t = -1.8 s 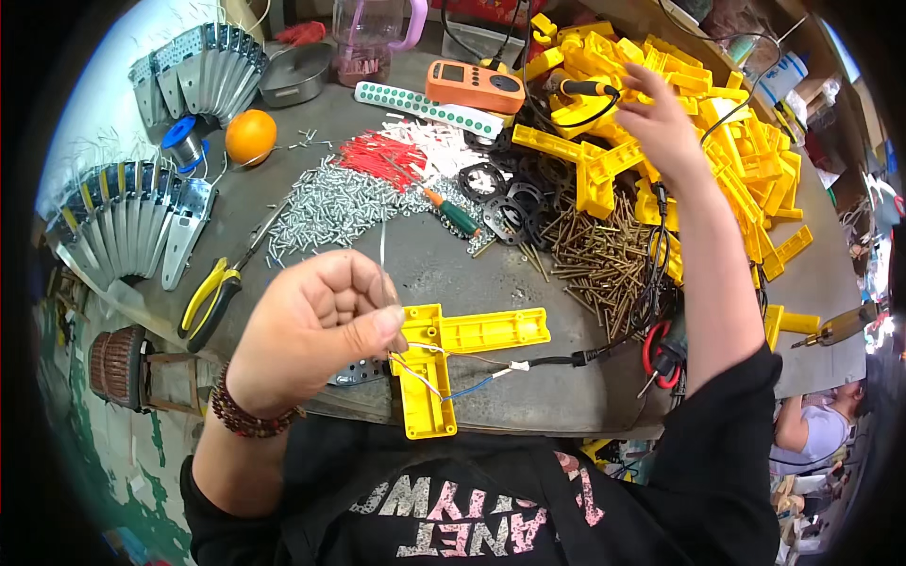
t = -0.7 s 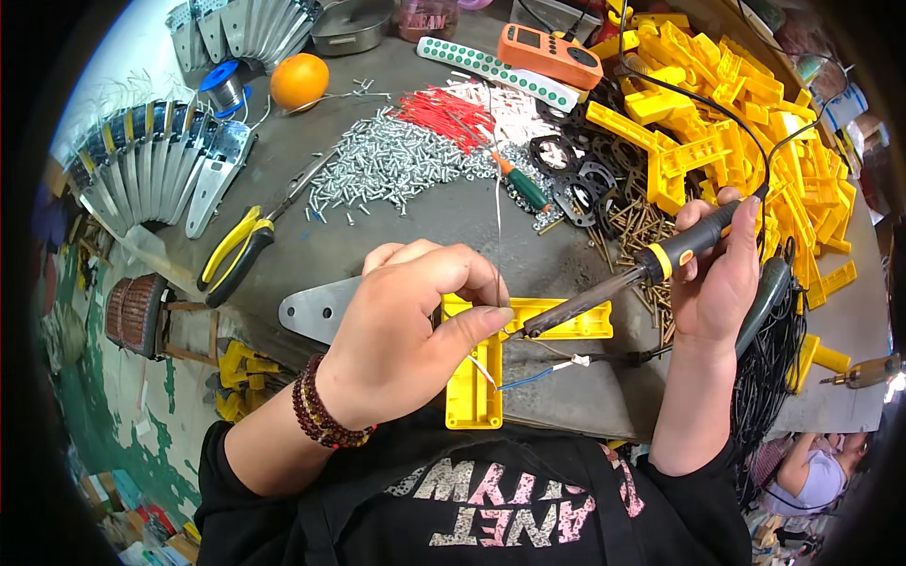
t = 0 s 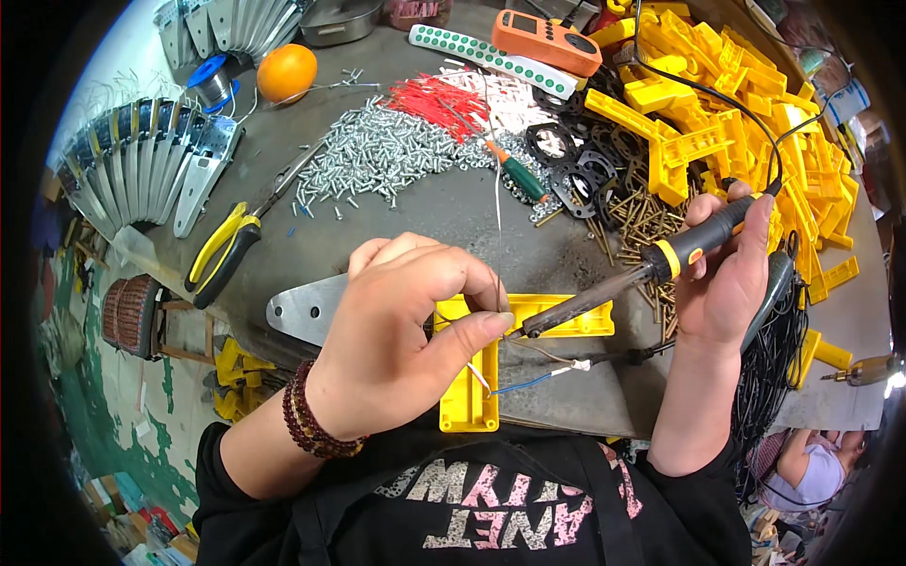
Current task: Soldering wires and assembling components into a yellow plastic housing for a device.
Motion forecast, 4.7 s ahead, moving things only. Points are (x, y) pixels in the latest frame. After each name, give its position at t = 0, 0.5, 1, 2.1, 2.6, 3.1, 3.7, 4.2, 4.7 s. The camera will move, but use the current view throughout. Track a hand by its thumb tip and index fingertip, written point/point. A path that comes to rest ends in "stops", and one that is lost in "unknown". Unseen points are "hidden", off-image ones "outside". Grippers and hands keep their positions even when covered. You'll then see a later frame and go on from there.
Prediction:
black and yellow soldering iron: (664, 259) (662, 261) (659, 289) (651, 293) (757, 173) (652, 61) stops
strand of solder wire: (498, 219) (470, 205) (453, 249) (467, 159) (448, 201) stops
black power cord with blue and brown leads: (637, 357) (637, 357) (637, 357) (637, 357) (637, 357) (637, 357) (641, 332) (609, 339) (612, 333)
left hand: (485, 328)/(476, 312) (465, 333)/(459, 319) (454, 393)/(442, 376) (424, 267)/(423, 247) (340, 273)/(346, 248) (445, 371)/(462, 359) (466, 360)/(457, 357) (470, 365)/(457, 358) (475, 362)/(456, 359)
right hand: (772, 202)/(734, 189) (771, 202)/(733, 185) (766, 211)/(726, 193) (763, 217)/(721, 198) (846, 240)/(829, 200) (717, 93)/(723, 60) (570, 345)/(578, 327) (537, 356)/(550, 335) (539, 351)/(552, 330)

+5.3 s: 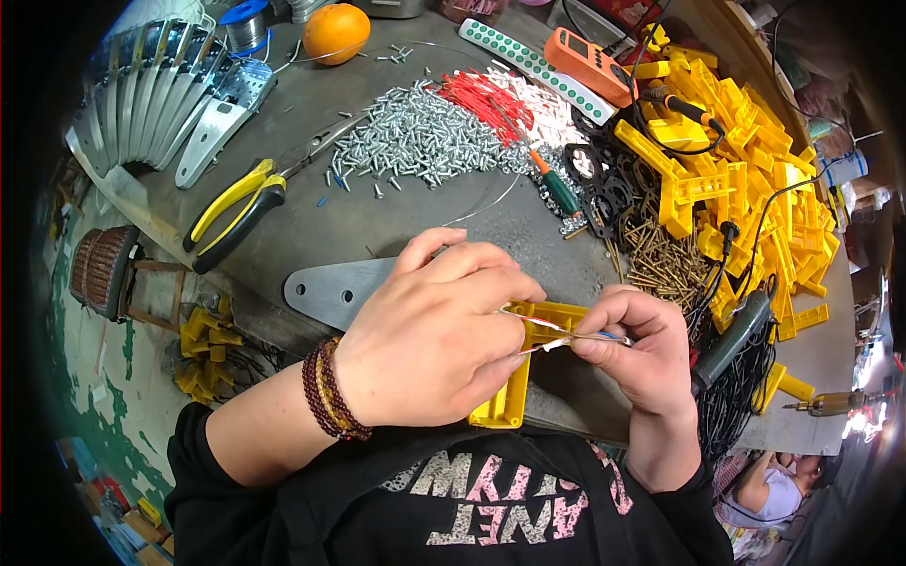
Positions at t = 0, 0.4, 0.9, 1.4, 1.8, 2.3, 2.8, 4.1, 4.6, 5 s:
yellow housing with metal heating plate: (520, 338) (515, 338) (513, 335) (525, 336) (537, 335) (508, 348) (508, 344) (536, 316) (572, 346) (544, 312)
black power cord with blue and brown leads: (628, 341) (627, 344) (641, 347) (624, 334) (629, 336) (630, 361) stops
small green and orange screwdriver: (553, 184) (553, 184) (553, 184) (553, 184) (553, 184) (553, 184) (553, 184) hidden (604, 241) (798, 465)
left hand: (509, 360)/(495, 353) (509, 359)/(496, 354) (510, 354)/(503, 338) (493, 334)/(516, 312) (479, 340)/(476, 329) (508, 268)/(514, 262) (502, 309)/(505, 298) (524, 331)/(552, 265) (676, 263)/(647, 172) (439, 355)/(449, 260)
right hand: (569, 353)/(576, 332) (562, 355)/(569, 336) (604, 353)/(612, 338) (570, 330)/(593, 326) (598, 334)/(620, 303) (463, 452)/(505, 379) (638, 359)/(639, 352) (650, 320)/(614, 355) (673, 234)/(614, 209) (745, 478)/(765, 446)

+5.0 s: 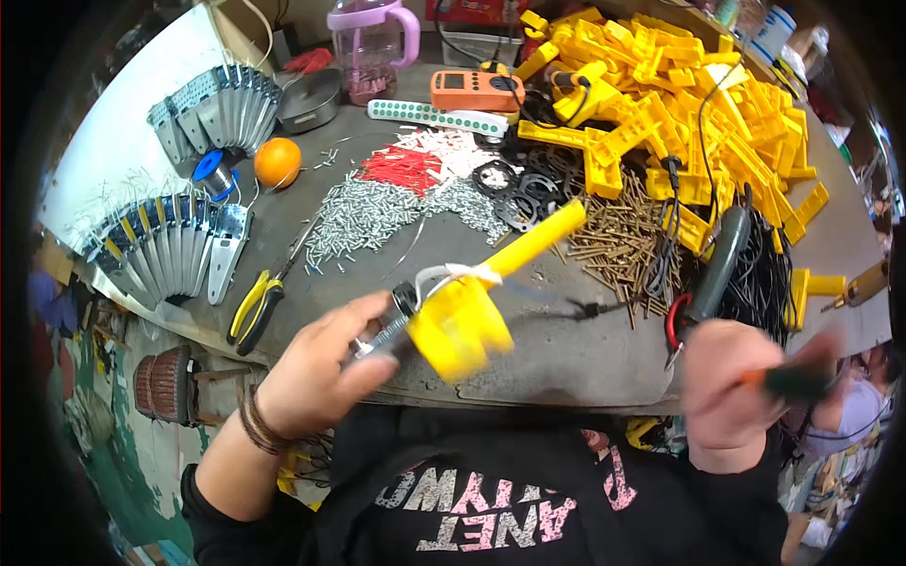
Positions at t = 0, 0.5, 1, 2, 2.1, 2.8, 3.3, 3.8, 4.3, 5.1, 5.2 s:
yellow housing with metal heating plate: (454, 314) (480, 351) (466, 342) (481, 345) (483, 345) (483, 351) (484, 348) (487, 350) (478, 346) (487, 345) (488, 345)
small green and orange screwdriver: (790, 381) (543, 159) stops
yellow plastic housing cover: (637, 126) (637, 126) (637, 126) (723, 136) (732, 149) (704, 402) (557, 357) (493, 354) (484, 352) (497, 375) (498, 376)
left hand: (394, 366)/(386, 301) (421, 406)/(422, 316) (486, 408)/(488, 397) (478, 356)/(473, 334) (480, 358)/(474, 337) (484, 362)/(483, 345) (468, 340)/(468, 302) (466, 329)/(462, 304) (455, 324)/(455, 295) (539, 346)/(542, 306) (541, 345)/(545, 306)
right hand: (706, 414)/(699, 372) (620, 337)/(615, 287) (594, 333)/(596, 315) (706, 151)/(730, 104) (720, 173)/(745, 123) (643, 398)/(606, 377) (550, 345)/(560, 294) (539, 354)/(527, 307) (500, 293)/(523, 296) (597, 246)/(601, 232) (599, 247)/(604, 236)

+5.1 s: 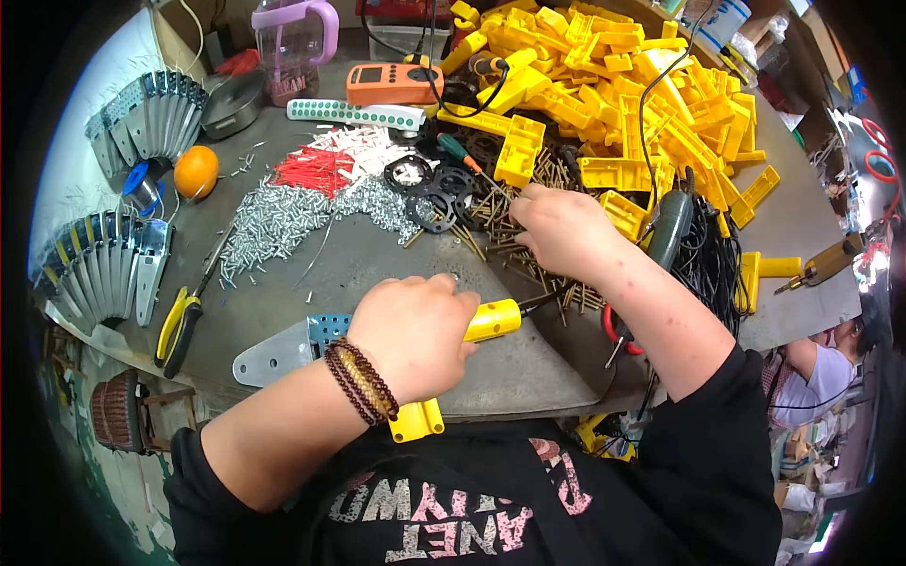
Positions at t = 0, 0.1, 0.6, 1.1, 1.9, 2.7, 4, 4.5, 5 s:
yellow housing with metal heating plate: (408, 351) (409, 350) (402, 350) (403, 350) (400, 362) (403, 354) (386, 354) stops
yellow plastic housing cover: (422, 382) (423, 383) (412, 379) (413, 370) (424, 394) (432, 392) (398, 360) stops
left hand: (463, 349)/(464, 306) (465, 348)/(466, 306) (481, 316)/(462, 282) (443, 288)/(437, 270) (451, 306)/(473, 272) (451, 302)/(476, 274) (269, 273)/(259, 271) (263, 279)/(253, 273) (373, 435)/(377, 422)
right hand: (524, 239)/(528, 224) (526, 240)/(531, 228) (527, 224)/(531, 214) (481, 387)/(481, 374) (470, 363)/(445, 347) (422, 234)/(411, 216) (349, 285)/(353, 266) (474, 431)/(449, 429) (323, 270)/(323, 255)

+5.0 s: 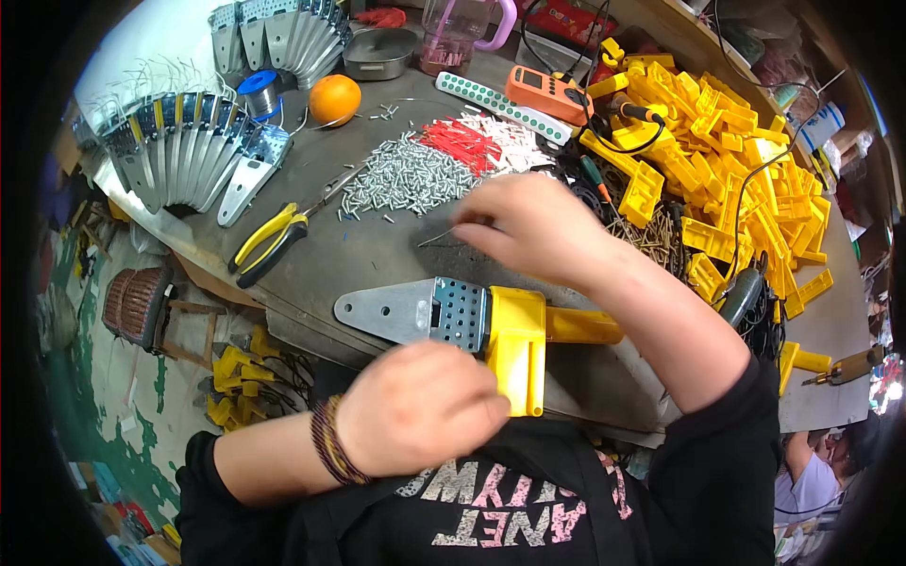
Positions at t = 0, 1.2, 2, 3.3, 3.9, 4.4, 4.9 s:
yellow plastic housing cover: (520, 342) (505, 344) (503, 342) (500, 344) (505, 347) (490, 383) (498, 392)
dark green electric screwdriver: (740, 300) (740, 300) (740, 300) (740, 300) (740, 300) (775, 343) (765, 363)
left hand: (476, 404)/(490, 392) (378, 206)/(375, 197) (399, 195)/(403, 186) (513, 279)/(510, 272) (540, 300)/(542, 283) (554, 354)/(580, 310) (591, 349)/(598, 312)
right hand: (468, 238)/(468, 224) (594, 346)/(610, 335) (461, 225)/(463, 215) (610, 313)/(613, 301) (635, 308)/(643, 293) (758, 339)/(774, 310) (716, 416)/(717, 349)

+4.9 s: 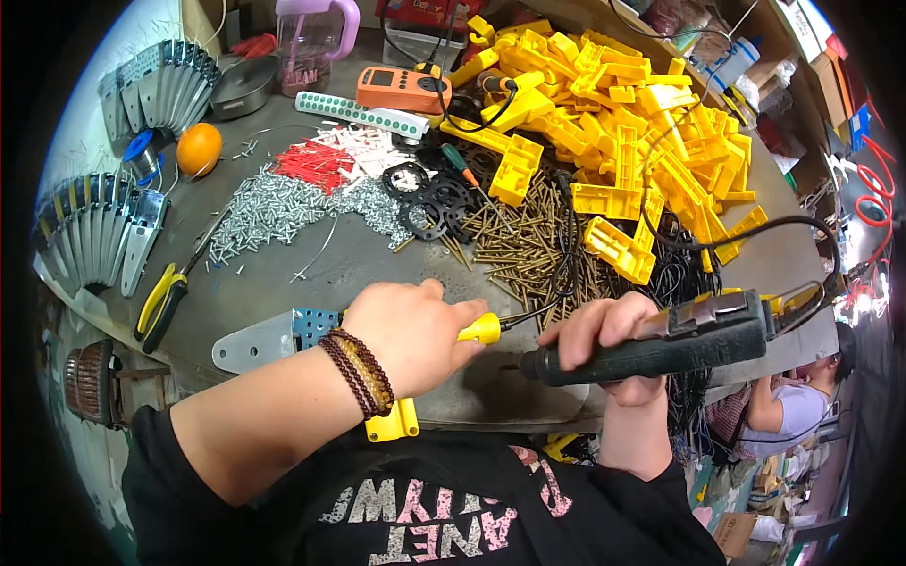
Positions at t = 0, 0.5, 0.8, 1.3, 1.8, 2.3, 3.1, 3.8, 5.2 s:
yellow housing with metal heating plate: (385, 354) (396, 355) (396, 354) (392, 358) (392, 359) (418, 319) (425, 309) (411, 294) (410, 354)
yellow plastic housing cover: (392, 410) (406, 415) (404, 415) (403, 422) (401, 422) (430, 377) (441, 373) hidden (417, 361)
dark green electric screwdriver: (665, 344) (624, 278) (626, 286) (602, 228) (613, 213) (675, 416) (601, 458) (412, 483) (286, 171)
left hand: (475, 349)/(479, 308) (471, 349)/(478, 312) (463, 355)/(471, 314) (462, 355)/(464, 314) (466, 353)/(457, 324) (475, 310)/(465, 279) (467, 295)/(461, 290) (491, 292)/(479, 290) (409, 345)/(393, 318)
right hand: (624, 408)/(609, 330) (592, 321)/(583, 249) (581, 345)/(544, 241) (538, 285)/(532, 214) (561, 299)/(534, 223) (632, 524)/(597, 452) (614, 534)/(537, 448) outside/(455, 514) (395, 244)/(386, 186)

